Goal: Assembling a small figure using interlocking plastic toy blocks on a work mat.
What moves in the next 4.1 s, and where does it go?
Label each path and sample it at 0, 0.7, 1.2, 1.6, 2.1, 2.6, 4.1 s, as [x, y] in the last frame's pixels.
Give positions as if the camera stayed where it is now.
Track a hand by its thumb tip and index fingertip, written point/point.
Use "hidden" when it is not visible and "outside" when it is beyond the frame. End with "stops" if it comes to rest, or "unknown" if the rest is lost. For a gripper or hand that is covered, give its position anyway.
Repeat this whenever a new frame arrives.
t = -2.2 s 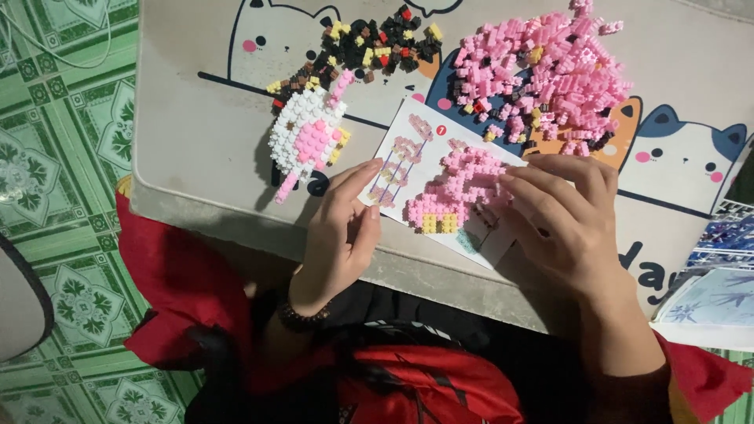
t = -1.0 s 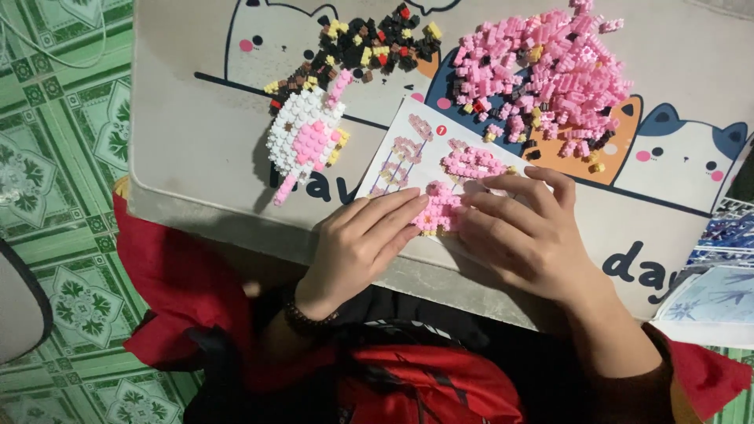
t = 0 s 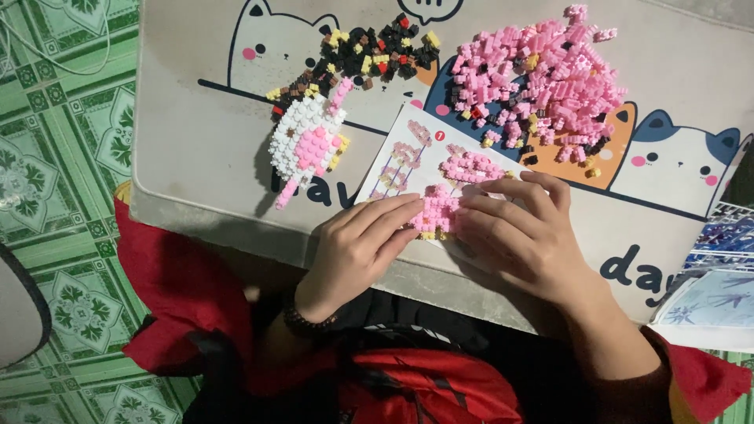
pink block body with yellow feet: [437, 213] [438, 211] [439, 213] [439, 212] [439, 221] [432, 236] [429, 230]
paper instruction sheet: [442, 185] [442, 185] [442, 185] [442, 185] [442, 185] [469, 194] [455, 185]
oblong pink block frame with yellow tip: [474, 168] [474, 168] [474, 168] [474, 168] [474, 168] [479, 172] [485, 187]
left hand: [417, 228]/[422, 202] [414, 216]/[423, 200] [424, 218]/[422, 202] [426, 221]/[417, 196] [428, 236]/[416, 210] [425, 247]/[421, 213] [379, 229]/[399, 191]
right hand: [450, 238]/[460, 216] [454, 233]/[463, 216] [461, 233]/[464, 217] [464, 230]/[468, 204] [465, 244]/[464, 213] [457, 260]/[451, 226] [443, 255]/[438, 213]

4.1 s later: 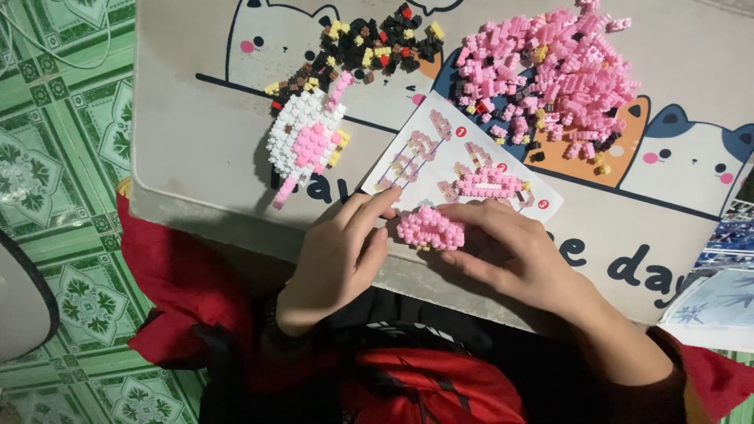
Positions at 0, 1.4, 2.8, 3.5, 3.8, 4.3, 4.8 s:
left hand: [379, 229]/[400, 190] [381, 229]/[392, 200] [381, 225]/[390, 194] [384, 225]/[394, 192] [385, 222]/[393, 194] [385, 226]/[393, 193] [426, 253]/[422, 197]
right hand: [444, 255]/[440, 213] [458, 258]/[460, 219] [457, 260]/[459, 220] [454, 256]/[454, 215] [455, 257]/[453, 216] [454, 256]/[451, 212] [458, 255]/[446, 204]

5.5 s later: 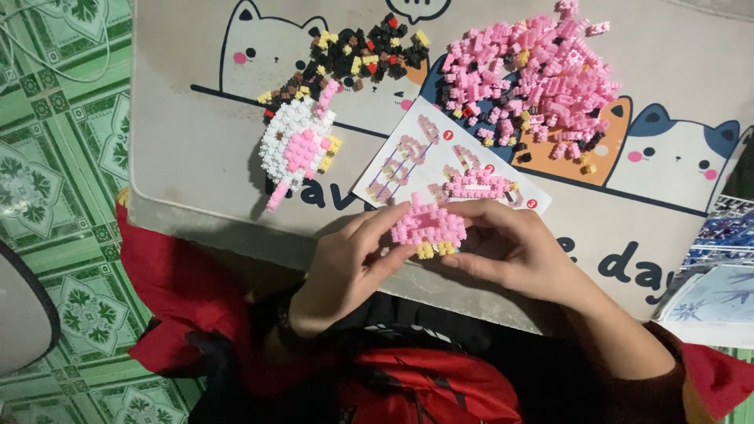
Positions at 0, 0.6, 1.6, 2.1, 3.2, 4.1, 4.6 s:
pink block body with yellow feet: [429, 228] [481, 193] [488, 193] [478, 188] [469, 203] [456, 204] [448, 209]
small pink block ring: hidden [356, 197] [364, 186] [368, 184] [382, 187] [443, 201] hidden
paper instruction sheet: [448, 181] [448, 181] [448, 181] [448, 181] [448, 181] [448, 181] [471, 209]
left hand: [416, 250]/[407, 205] [349, 223]/[345, 195] [354, 214]/[343, 181] [357, 211]/[349, 178] [372, 208]/[361, 176] [436, 221]/[438, 192] [430, 224]/[428, 193]
right hand: [447, 256]/[438, 202] [491, 228]/[504, 173] [508, 209]/[522, 175] [483, 222]/[500, 166] [475, 240]/[487, 180] [468, 226]/[463, 184] [467, 228]/[454, 192]

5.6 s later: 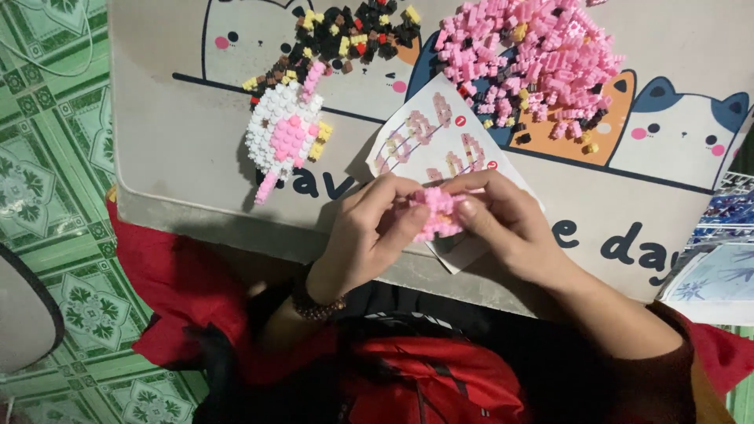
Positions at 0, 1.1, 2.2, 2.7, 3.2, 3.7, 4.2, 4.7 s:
pink block body with yellow feet: [435, 213] [438, 219] [379, 197] [391, 202] [390, 177] [391, 170] [411, 205] [448, 230]
paper instruction sheet: [449, 171] [449, 171] [457, 201] [457, 203] [455, 203] stops
left hand: [428, 211]/[427, 193] [419, 228]/[443, 192] [371, 220]/[370, 186] [351, 203]/[375, 183] [350, 198]/[375, 156] [359, 196]/[376, 164] [389, 230]/[408, 225] [417, 253]/[440, 244]
right hand: [462, 200]/[440, 183] [451, 234]/[435, 192] [445, 266]/[424, 245] [432, 265]/[414, 239] [427, 266]/[413, 241] [425, 270]/[413, 244] [443, 240]/[466, 180] [451, 263]/[454, 202]

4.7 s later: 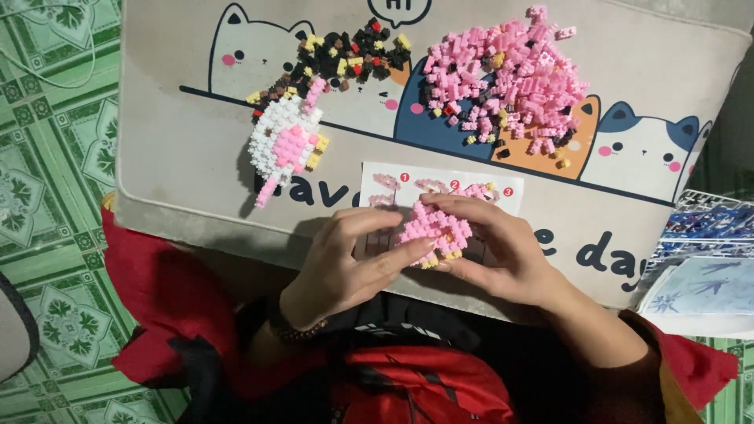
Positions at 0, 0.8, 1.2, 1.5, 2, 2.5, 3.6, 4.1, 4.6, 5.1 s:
pink block body with yellow feet: [436, 233] [433, 252] [434, 250] [455, 226] [499, 176] [492, 167] [488, 166] [487, 172] [486, 175] [451, 197]
small pink block ring: hidden hidden [424, 247] [385, 227] [356, 188] [365, 175] [365, 165] [373, 167] stops
left hand: [407, 257]/[429, 245] [429, 273]/[437, 216] [421, 273]/[427, 219] [396, 253]/[389, 205] [363, 212]/[354, 170] [373, 187]/[353, 156] [373, 177]/[351, 154] [375, 176]/[355, 157] [376, 177]/[361, 159] [441, 222]/[431, 171]
right hand: [439, 265]/[441, 207] [434, 277]/[437, 229] [430, 282]/[434, 227] [463, 256]/[455, 196] [518, 203]/[511, 146] [501, 199]/[507, 139] [495, 197]/[510, 148] [487, 208]/[516, 142] [487, 207]/[511, 148] [454, 225]/[466, 169]

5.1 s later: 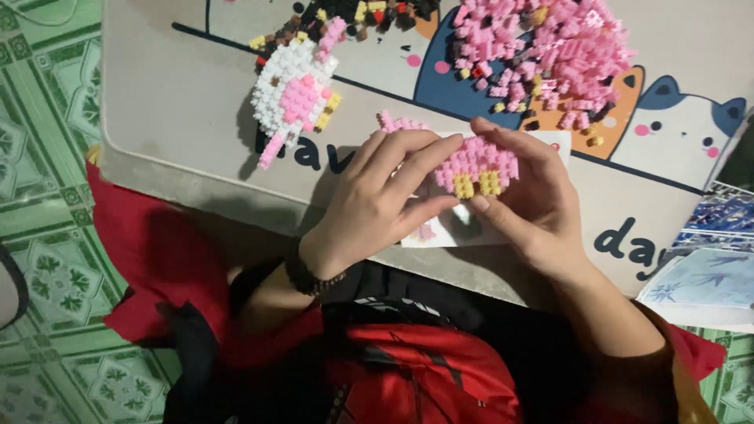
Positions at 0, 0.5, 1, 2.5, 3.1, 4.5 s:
pink block body with yellow feet: [476, 168] [472, 148] [470, 149] [471, 151] [461, 174] [478, 139]
left hand: [461, 196]/[457, 138] [400, 213]/[419, 174] [395, 202]/[424, 165] [396, 208]/[426, 174] [436, 206]/[446, 158] [397, 206]/[409, 177]
right hand: [475, 200]/[498, 138] [471, 180]/[489, 124] [471, 179]/[486, 124] [473, 179]/[488, 128] [459, 209]/[473, 147] [492, 156]/[494, 153]

